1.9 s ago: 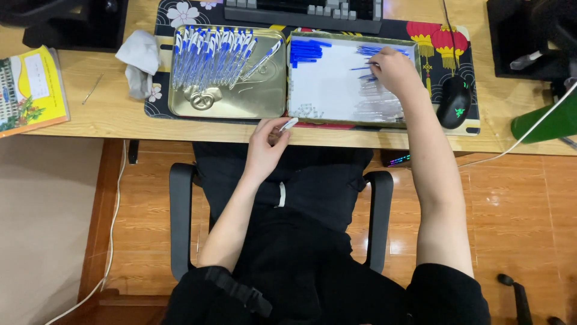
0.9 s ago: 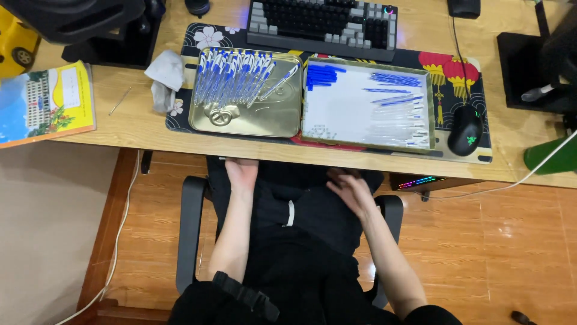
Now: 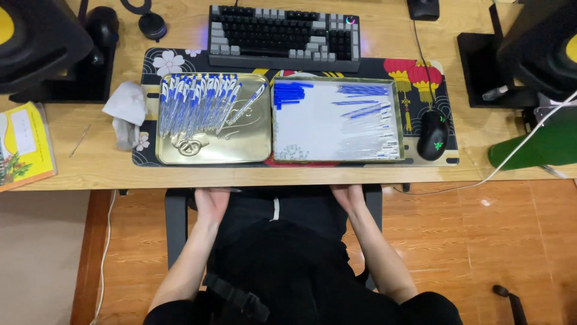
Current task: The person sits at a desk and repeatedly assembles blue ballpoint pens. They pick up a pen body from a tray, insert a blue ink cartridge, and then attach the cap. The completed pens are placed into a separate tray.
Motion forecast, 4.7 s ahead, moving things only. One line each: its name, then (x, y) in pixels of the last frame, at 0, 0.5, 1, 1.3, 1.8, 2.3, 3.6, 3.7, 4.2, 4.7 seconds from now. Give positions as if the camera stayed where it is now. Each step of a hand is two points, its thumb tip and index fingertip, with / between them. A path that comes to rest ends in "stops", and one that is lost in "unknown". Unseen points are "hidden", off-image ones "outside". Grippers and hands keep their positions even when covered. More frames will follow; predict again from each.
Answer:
clear pen barrel with white clip: (224, 189) (219, 189) (216, 189) (211, 193) (230, 201) (279, 178) (264, 153) stops
thin blue ink cartridge: hidden hidden hidden hidden (354, 94) (354, 102) (318, 153) (311, 139) (311, 147) (298, 149)
left hand: (217, 173)/(227, 168) (215, 170)/(224, 164) (211, 169)/(220, 162) (208, 170)/(217, 162) (235, 185)/(240, 185) (283, 177)/(294, 172) (278, 155)/(280, 146) stops
right hand: (320, 179)/(323, 169) (322, 172)/(325, 163) (322, 170)/(323, 163) (322, 171)/(323, 167) (311, 187)/(309, 182) (344, 96)/(345, 94) (302, 149)/(304, 146) (296, 151)/(296, 152) (289, 152)/(288, 153) (292, 154)/(294, 136)

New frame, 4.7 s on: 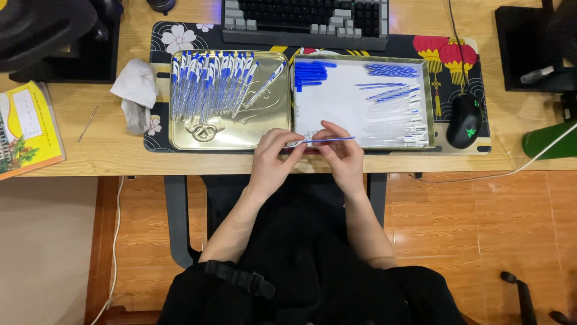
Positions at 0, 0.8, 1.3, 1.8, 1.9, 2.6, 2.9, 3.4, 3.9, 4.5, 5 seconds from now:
clear pen barrel with white clip: (288, 146) (271, 141) (276, 140) (281, 142) (281, 141) (278, 126) (268, 120) (278, 127) (281, 127) (285, 129) (284, 132)
blue pen cap: hidden hidden hidden hidden hidden (310, 78) (319, 84) (311, 113) (317, 115) (317, 112) (314, 117)
left hand: (305, 144)/(303, 139) (290, 137)/(290, 130) (291, 139)/(291, 132) (297, 141)/(297, 133) (297, 138)/(296, 131) (304, 122)/(304, 116) (299, 116)/(297, 108) (302, 123)/(301, 114) (301, 123)/(301, 116) (303, 128)/(303, 117) (301, 128)/(302, 116)
right hand: (319, 145)/(321, 125) (315, 141)/(315, 135) (362, 112)/(362, 106) (383, 113)/(381, 107) (379, 110)/(377, 103) (315, 82)/(316, 78) (318, 90)/(314, 83) (307, 118)/(306, 112) (305, 120)/(307, 115) (303, 120)/(307, 116) (302, 122)/(304, 119)

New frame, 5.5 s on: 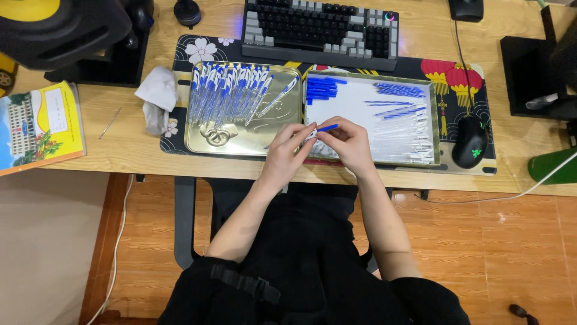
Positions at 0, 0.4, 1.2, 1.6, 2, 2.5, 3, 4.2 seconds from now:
clear pen barrel with white clip: (296, 140) (292, 141) (291, 136) (297, 140) (292, 132) (294, 127) (313, 118) (292, 116)
blue pen cap: (328, 127) (324, 126) (327, 133) (321, 130) (314, 127) (328, 125) (343, 123) (321, 129)
left hand: (313, 140)/(316, 126) (311, 138)/(313, 123) (316, 140)/(318, 134) (322, 142)/(327, 136) (307, 136)/(315, 124) (316, 131)/(322, 119) (291, 121)/(285, 106) (314, 128)/(315, 113)
right hand: (316, 133)/(318, 128) (330, 127)/(332, 117) (337, 130)/(338, 130) (324, 135)/(326, 134) (342, 127)/(332, 129) (326, 131)/(326, 125) (355, 124)/(354, 121) (328, 133)/(334, 129)

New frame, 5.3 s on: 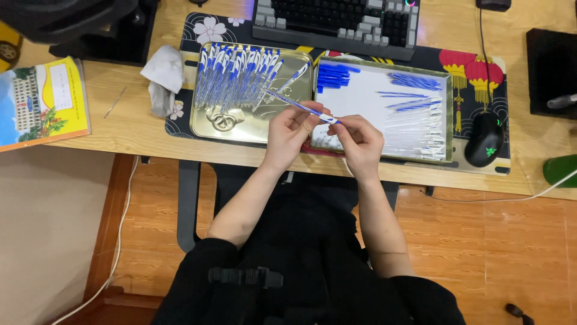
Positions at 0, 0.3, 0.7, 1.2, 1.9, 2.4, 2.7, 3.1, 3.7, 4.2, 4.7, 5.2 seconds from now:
clear pen barrel with white clip: (301, 107) (302, 109) (298, 108) (284, 99) (309, 85) (314, 92) (314, 89) (309, 92) (317, 92) (319, 105) (314, 104) (348, 99)
blue pen cap: (329, 119) (331, 122) (328, 122) (310, 111) (315, 120) (320, 115) (320, 112) (317, 114) (318, 116) (321, 120) stops
thin blue ink cartridge: (403, 94) (403, 94) (403, 94) (403, 94) (394, 84) (357, 125) (357, 128) (352, 136) (350, 129) (352, 135) (347, 138) (360, 122)
left hand: (318, 116)/(323, 106) (322, 118)/(326, 109) (317, 117)/(320, 108) (307, 112)/(312, 99) (315, 113)/(323, 99) (323, 122)/(327, 105) (323, 121)/(328, 105) (319, 120)/(324, 104) (321, 122)/(325, 104) (327, 126)/(329, 106) (322, 126)/(321, 104) (333, 132)/(330, 105)
right hand: (336, 125)/(336, 121) (335, 126)/(335, 124) (334, 126)/(330, 125) (348, 113)/(346, 112) (403, 84)/(408, 78) (350, 124)/(364, 123) (338, 121)/(341, 120) (332, 122)/(332, 122) (329, 121)/(329, 119) (334, 124)/(330, 123) (335, 128)/(333, 125) (335, 109)/(334, 104)

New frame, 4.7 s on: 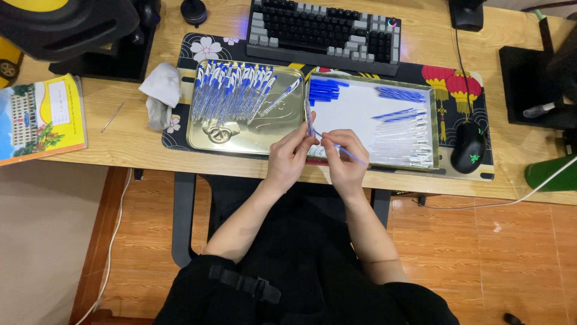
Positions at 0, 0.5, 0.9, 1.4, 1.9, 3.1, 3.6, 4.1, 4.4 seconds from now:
clear pen barrel with white clip: (308, 116) (340, 111) (327, 94) (327, 91) (296, 89) (336, 80) (383, 55) (346, 88) (350, 80)
thin blue ink cartridge: hidden hidden hidden hidden hidden hidden (322, 104) (314, 101) (337, 108)
blue pen cap: (310, 130) (313, 133) (315, 136) (317, 139) (297, 136) (316, 145) (314, 123) (307, 120) (320, 126)
thin blue ink cartridge: (340, 147) (352, 133) (338, 114) (368, 102) (394, 92) hidden hidden hidden hidden
left hand: (316, 136)/(315, 115) (327, 142)/(323, 117) (322, 134)/(324, 124) (317, 127)/(324, 125) (299, 127)/(305, 125) (323, 126)/(328, 122) (316, 128)/(319, 122) (307, 125)/(308, 120) (321, 132)/(322, 125)
right hand: (328, 138)/(327, 135) (328, 121)/(327, 116) (318, 104)/(322, 104) (322, 90)/(318, 94) (393, 90)/(389, 88) (321, 98)/(321, 88) (370, 54)/(370, 52) (331, 100)/(322, 99) (339, 99)/(336, 102)

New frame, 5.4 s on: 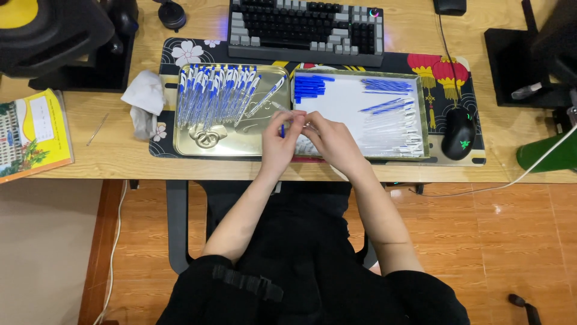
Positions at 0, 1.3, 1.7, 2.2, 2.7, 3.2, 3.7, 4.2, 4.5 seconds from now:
clear pen barrel with white clip: (287, 112) (263, 118) (292, 137) (291, 133) (293, 132) (292, 133) (286, 136) (287, 135) (291, 136)
thin blue ink cartridge: hidden hidden (346, 112) (343, 121) (346, 121) (340, 120) (325, 125) (343, 128) (355, 115)
blue pen cap: (281, 131) (252, 138) hidden hidden hidden hidden hidden (272, 147) hidden
left hand: (301, 117)/(303, 110) (268, 123)/(268, 109) (291, 140)/(299, 130) (290, 139)/(298, 128) (293, 138)/(300, 125) (294, 138)/(298, 125) (293, 137)/(294, 125) (294, 138)/(292, 129) (295, 141)/(295, 132)
right hand: (305, 133)/(302, 121) (312, 141)/(310, 138) (315, 118)/(317, 111) (316, 124)/(318, 119) (319, 120)/(319, 116) (315, 120)/(314, 117) (316, 123)/(308, 107) (343, 122)/(334, 107) (336, 115)/(331, 108)

